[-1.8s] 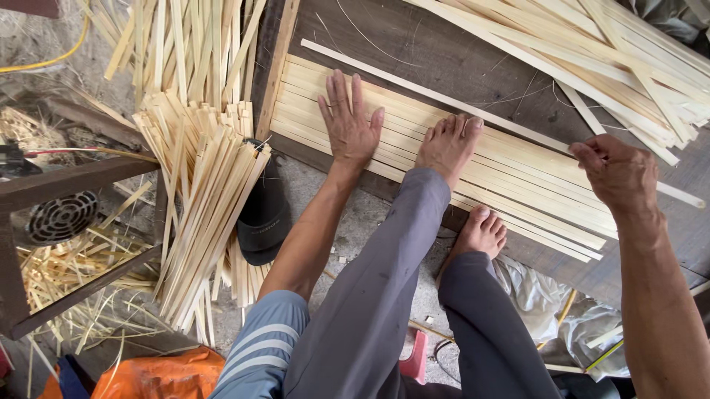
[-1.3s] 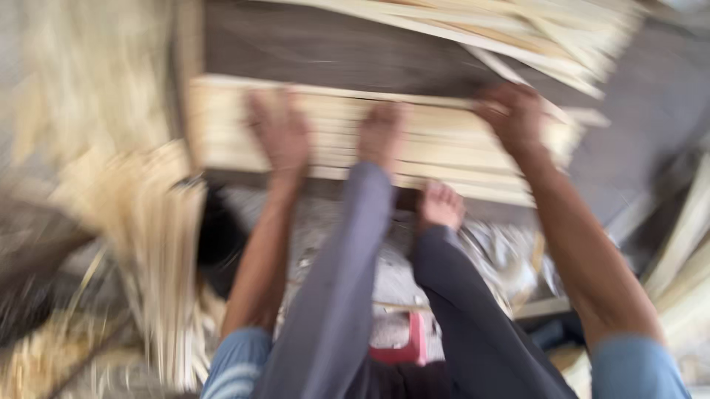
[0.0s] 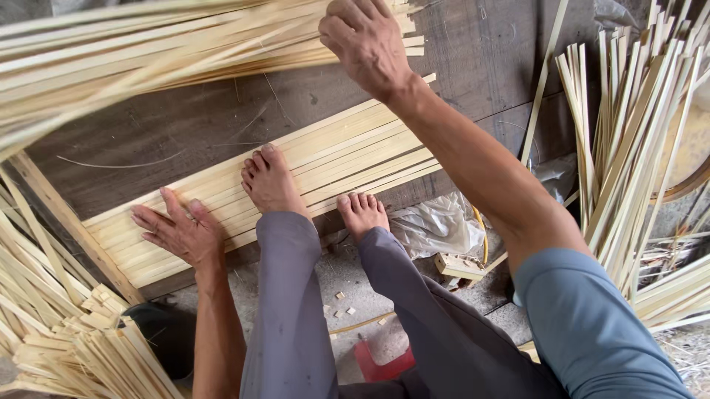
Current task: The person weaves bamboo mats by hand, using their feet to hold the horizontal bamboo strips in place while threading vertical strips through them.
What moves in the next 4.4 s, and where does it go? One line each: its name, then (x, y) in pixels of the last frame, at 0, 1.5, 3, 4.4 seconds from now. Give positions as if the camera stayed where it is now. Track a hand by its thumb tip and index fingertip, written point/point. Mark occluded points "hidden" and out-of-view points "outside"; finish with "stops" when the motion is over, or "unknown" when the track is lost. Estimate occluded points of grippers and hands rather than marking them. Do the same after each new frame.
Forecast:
large bundle of loose bamboo strips: (177, 53) (177, 53) (177, 53) (208, 43)
left hand: (194, 203)/(166, 190) (208, 147)/(142, 159) (191, 174)/(147, 173) (235, 75)/(254, 58)
right hand: (328, 36)/(333, 35) (396, 76)/(405, 75) (331, 146)/(339, 105) (285, 80)/(301, 9)

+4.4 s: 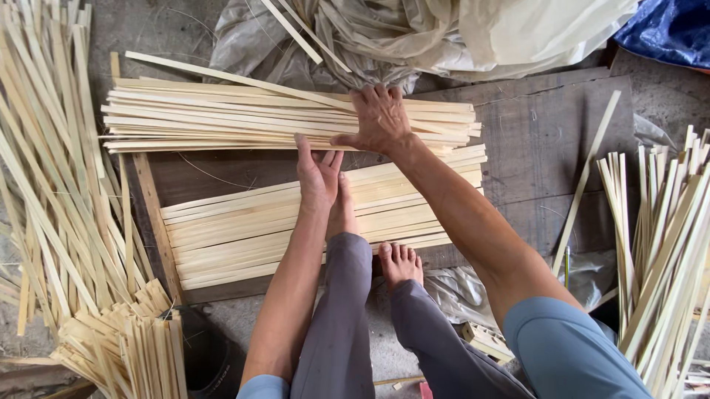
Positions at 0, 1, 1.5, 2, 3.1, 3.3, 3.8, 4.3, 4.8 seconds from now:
large bundle of loose bamboo strips: (291, 116) (299, 159) (354, 113) (295, 94) (335, 111) stops
thin bamboo strip: hidden hidden hidden hidden (324, 132) (317, 163) (307, 169) (307, 169) hidden
thin bamboo strip: hidden hidden hidden hidden hidden (325, 139) (332, 139) (317, 160) hidden
left hand: (298, 139)/(315, 128) (308, 141)/(326, 134) (410, 113)/(340, 65) (269, 103)/(269, 61) (300, 191)/(270, 173) (303, 185)/(262, 170) (305, 186)/(274, 167) (300, 191)/(267, 172) (308, 181)/(269, 162)
right hand: (336, 147)/(358, 99) (358, 194)/(347, 127) (371, 217)/(375, 135) (398, 120)/(407, 116) (437, 128)/(455, 130) (435, 143)/(454, 142) (431, 135)/(437, 133) (406, 131)/(409, 117) (437, 135)/(447, 133)

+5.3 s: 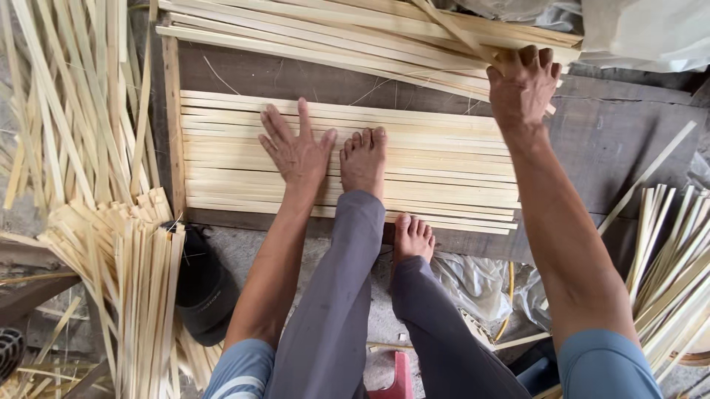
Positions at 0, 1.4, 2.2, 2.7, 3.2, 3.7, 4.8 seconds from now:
thin bamboo strip: (466, 39) (446, 96) (432, 86) stops
left hand: (336, 130)/(301, 99) (383, 109)/(339, 71) (382, 101)/(349, 66) (387, 104)/(339, 65) (368, 93)/(336, 58) (364, 95)/(331, 63) (353, 90)/(320, 59)
right hand: (493, 63)/(500, 45) (538, 111)/(548, 115) (505, 86)/(514, 99) (490, 90)/(494, 83) (446, 100)/(460, 81) (452, 130)/(485, 96) (463, 133)/(513, 105)

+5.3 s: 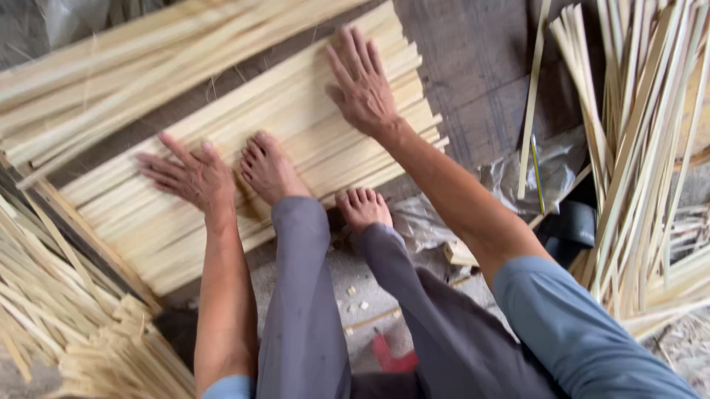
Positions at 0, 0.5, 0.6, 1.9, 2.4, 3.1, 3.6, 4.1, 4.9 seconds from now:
bamboo measuring strip: (532, 94) (540, 92) (545, 97) (441, 121) (425, 115) (415, 128) (425, 146) (417, 148) (404, 135)
yellow and black pencil: (538, 175) (538, 175) (538, 175) (538, 175) (538, 175) (538, 175) (538, 175) (538, 175) (427, 76)
left hand: (206, 145)/(162, 140) (207, 152)/(163, 147) (210, 151)/(161, 144) (375, 76)/(375, 41) (367, 74)/(373, 39) (379, 95)/(382, 64) unknown
right hand: (327, 86)/(328, 42) (515, 161)/(535, 155) (522, 165)/(537, 162) (449, 211)/(443, 216) (443, 214)/(439, 220) (431, 202)/(427, 210) (431, 204)/(429, 216) (517, 197)/(533, 191) (410, 58)/(400, 53)

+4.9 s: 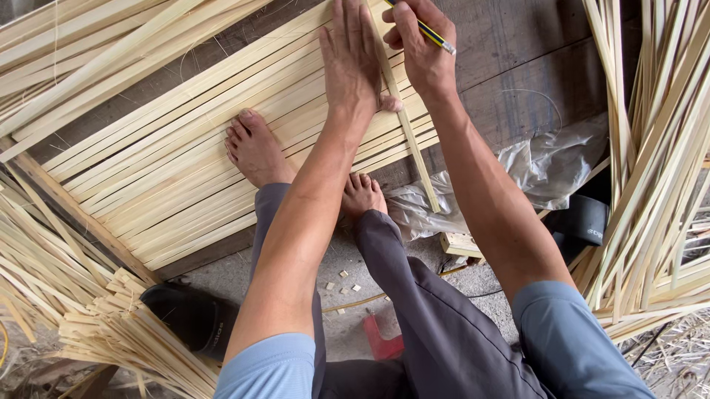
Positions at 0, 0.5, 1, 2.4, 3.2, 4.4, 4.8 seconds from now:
batch of aligned bamboo strips: (250, 139) (250, 139) (250, 139) (308, 117) (157, 324) (102, 380) (102, 380)
bamboo measuring strip: (396, 100) (408, 114) (422, 132) (208, 265) stops
yellow and black pencil: (424, 28) (428, 129) (431, 195) hidden hidden hidden hidden
thin bamboo strip: hidden hidden hidden hidden hidden (290, 124) (314, 146)

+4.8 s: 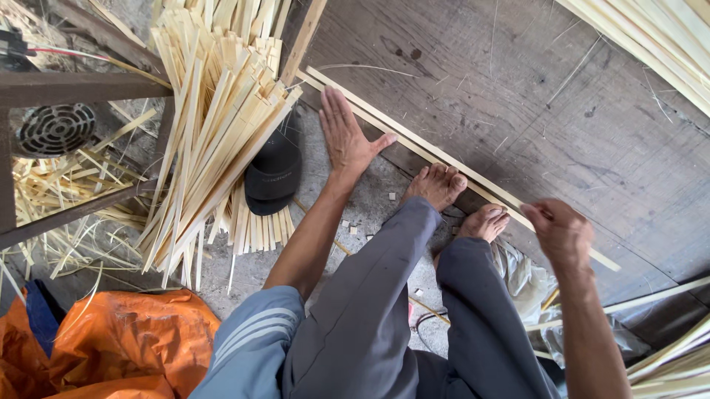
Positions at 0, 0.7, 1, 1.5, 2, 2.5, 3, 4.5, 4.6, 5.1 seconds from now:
thin bamboo strip: (460, 167) (432, 163) (432, 163) (432, 163) (432, 163) (432, 163) (432, 163) (432, 163) (432, 163) hidden
thin bamboo strip: hidden hidden (477, 119) (477, 115) (458, 161) (439, 152) (439, 152) (439, 152) (439, 152) hidden
thin bamboo strip: hidden hidden (479, 144) (488, 142) (483, 139) (483, 139) (502, 139) (448, 145) (448, 145) hidden
thin bamboo strip: hidden hidden (463, 93) (478, 99) (478, 99) (478, 99) (478, 99) (478, 99) (478, 99) hidden
thin bamboo strip: hidden hidden (510, 86) (514, 103) (514, 103) (514, 103) (514, 103) (520, 101) (504, 111) (475, 139)
left hand: (399, 136)/(337, 88) (383, 137)/(330, 98) (381, 128)/(327, 93) (384, 128)/(329, 91) (384, 127)/(341, 87) (384, 123)/(344, 84) (388, 121)/(341, 83) (392, 113)/(352, 75) (395, 113)/(352, 75) (393, 114)/(364, 73)
right hand: (525, 205)/(530, 208) (671, 107)/(673, 109) (574, 197)/(583, 198) (602, 220)/(606, 218) (529, 211)/(536, 212) (528, 190)/(535, 192) (577, 174)/(582, 177) (584, 168)/(586, 174) (578, 175)/(579, 179) (537, 165)/(547, 160)

